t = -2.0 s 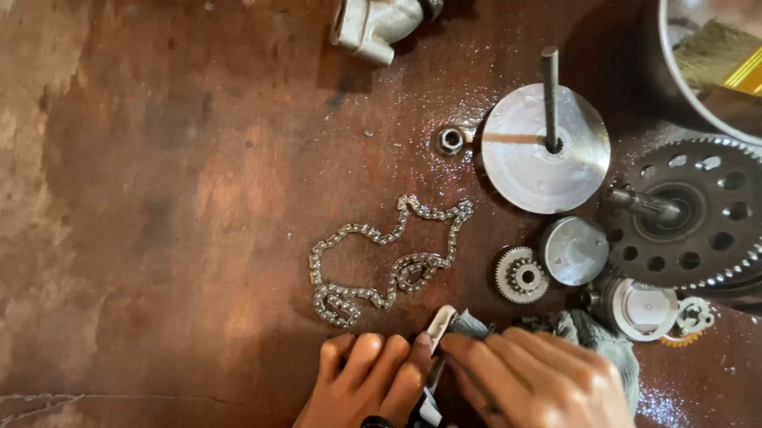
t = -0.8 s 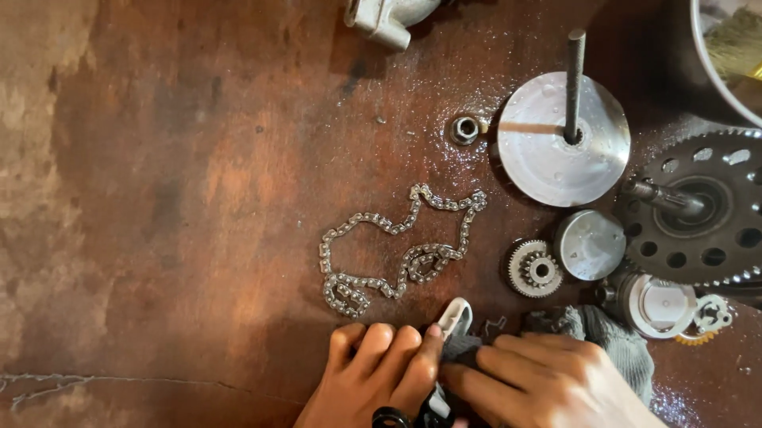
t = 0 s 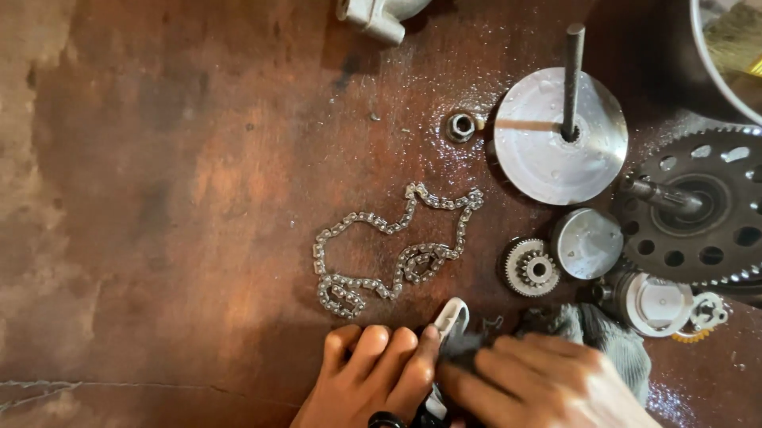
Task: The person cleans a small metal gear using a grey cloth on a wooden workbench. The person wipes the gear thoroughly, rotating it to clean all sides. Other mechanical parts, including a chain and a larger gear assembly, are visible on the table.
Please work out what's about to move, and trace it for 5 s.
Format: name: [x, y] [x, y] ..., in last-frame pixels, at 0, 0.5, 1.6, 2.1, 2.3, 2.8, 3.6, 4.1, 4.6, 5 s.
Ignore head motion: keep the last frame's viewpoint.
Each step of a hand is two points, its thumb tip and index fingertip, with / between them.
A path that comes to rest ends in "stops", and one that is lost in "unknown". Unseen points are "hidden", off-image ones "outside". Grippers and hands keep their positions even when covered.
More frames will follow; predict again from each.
grey knitted cloth with orange patch: [593, 333] [593, 323] [570, 306] [580, 310] [577, 306] [590, 323] [593, 327] [584, 310] [581, 312] [585, 316]
left hand: [423, 388]/[427, 330] [454, 407]/[427, 329] stops
right hand: [469, 417]/[464, 371] [465, 408]/[461, 341] [499, 372]/[470, 335] [495, 386]/[459, 341] [479, 379]/[478, 335] [485, 389]/[454, 335] [456, 411]/[461, 338] [487, 374]/[462, 326] [489, 370]/[460, 334] [464, 390]/[460, 342]

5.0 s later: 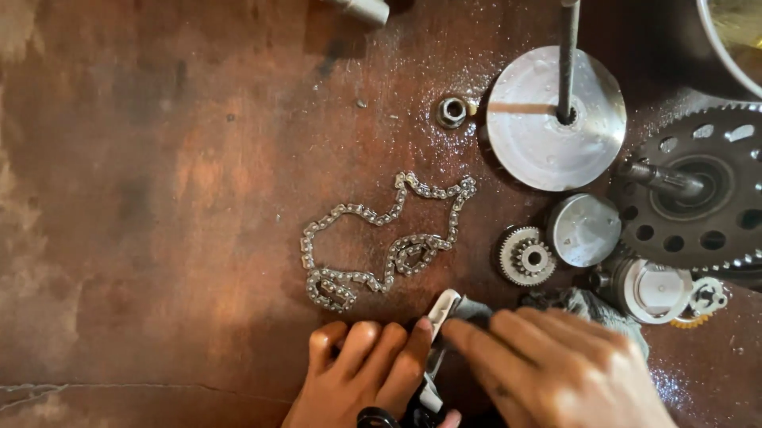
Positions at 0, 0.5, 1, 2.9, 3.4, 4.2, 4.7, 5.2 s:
silver footpeg with black bracket: [427, 382] [431, 390] [428, 383] [400, 393] [400, 387] [411, 400] [424, 397] [451, 407]
grey knitted cloth with orange patch: [586, 310] [593, 319] [604, 316] hidden hidden [561, 333] [570, 344] [591, 380]
left hand: [452, 405]/[421, 323] [455, 406]/[422, 325] outside/[425, 311] [393, 379]/[365, 362] outside/[350, 382] [375, 368]/[365, 383] [380, 358]/[400, 356] [406, 404]/[389, 342]
right hand: [460, 387]/[456, 337] [467, 390]/[462, 333] [486, 367]/[461, 317] unknown

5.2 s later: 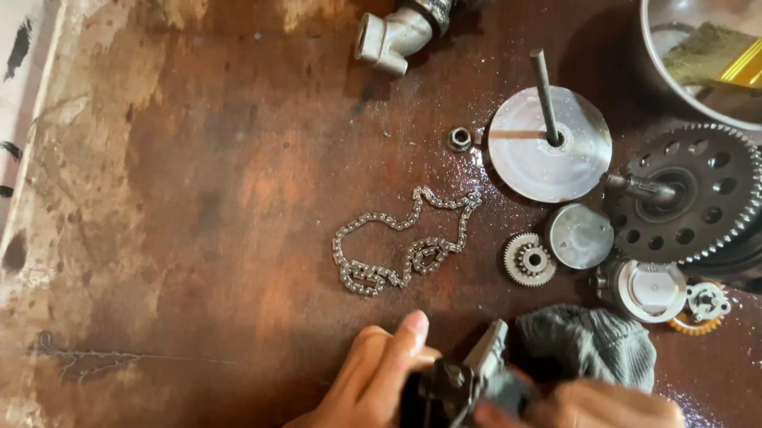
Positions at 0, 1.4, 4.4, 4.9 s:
silver footpeg with black bracket: [456, 380] [459, 354] [309, 142] [208, 185]
left hand: [420, 381]/[405, 319] [419, 357]/[418, 317] [272, 107]/[252, 132] [406, 91]/outside
right hand: [507, 410]/[491, 386] [491, 404]/[488, 384] unknown

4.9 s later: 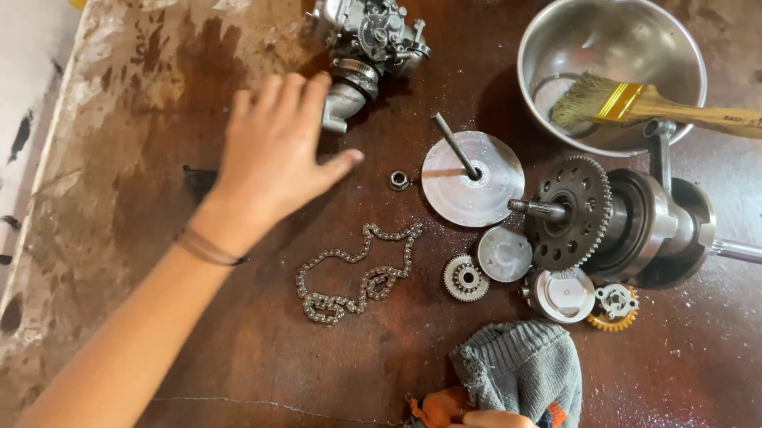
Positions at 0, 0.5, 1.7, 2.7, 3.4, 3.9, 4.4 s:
grey knitted cloth with orange patch: hidden [507, 384] [518, 381] [452, 329] [499, 319] [507, 326] [509, 326]
carburetor with intake elbow: [362, 50] [368, 54] [351, 132] stops
small metal double gear: [466, 278] [466, 278] [466, 278] [395, 346] [397, 352] stops
left hand: [354, 147]/[315, 79] [344, 139]/[322, 96] [445, 314]/[431, 240] [389, 383]/[391, 289] [392, 372]/[380, 312] stops

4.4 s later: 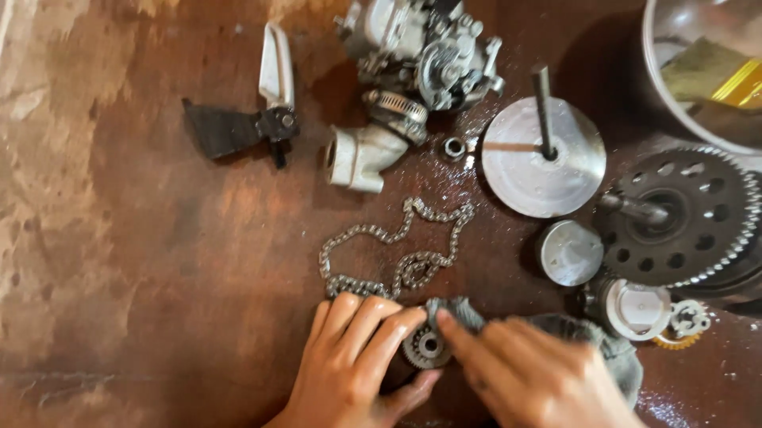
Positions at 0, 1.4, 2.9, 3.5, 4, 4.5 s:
left hand: [433, 371]/[419, 310] [434, 370]/[416, 307] [426, 384]/[424, 327] stops
right hand: [485, 355]/[463, 307] [490, 367]/[464, 318] [470, 372]/[465, 352] [464, 373]/[468, 348] [459, 376]/[455, 348] [465, 372]/[463, 346]

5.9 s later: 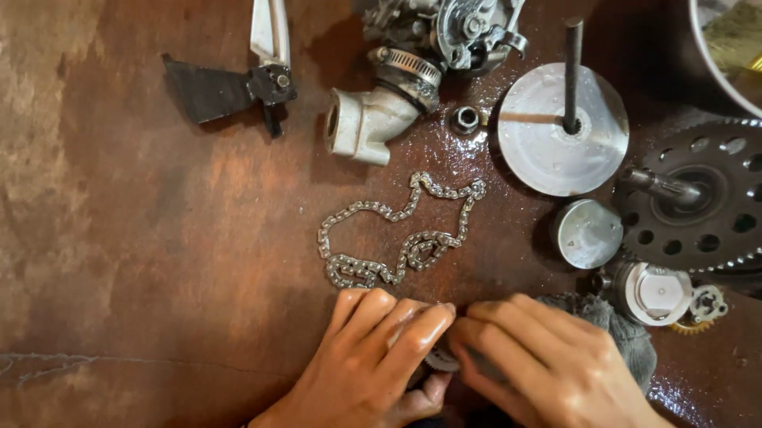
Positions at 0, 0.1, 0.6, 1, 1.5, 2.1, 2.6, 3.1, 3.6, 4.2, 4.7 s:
grey knitted cloth with orange patch: [595, 325] [594, 327] [596, 318] [593, 312] [592, 310] [597, 310] [593, 309] [591, 313] [590, 315] [588, 321] [585, 331]
right hand: [468, 369]/[468, 338] [470, 367]/[467, 335] [470, 354]/[468, 329] [474, 367]/[471, 330] [487, 365]/[469, 335] [481, 341]/[465, 314] [488, 366]/[475, 338] [479, 365]/[467, 336] [476, 358]/[466, 330] [477, 361]/[469, 331] [463, 374]/[453, 335]

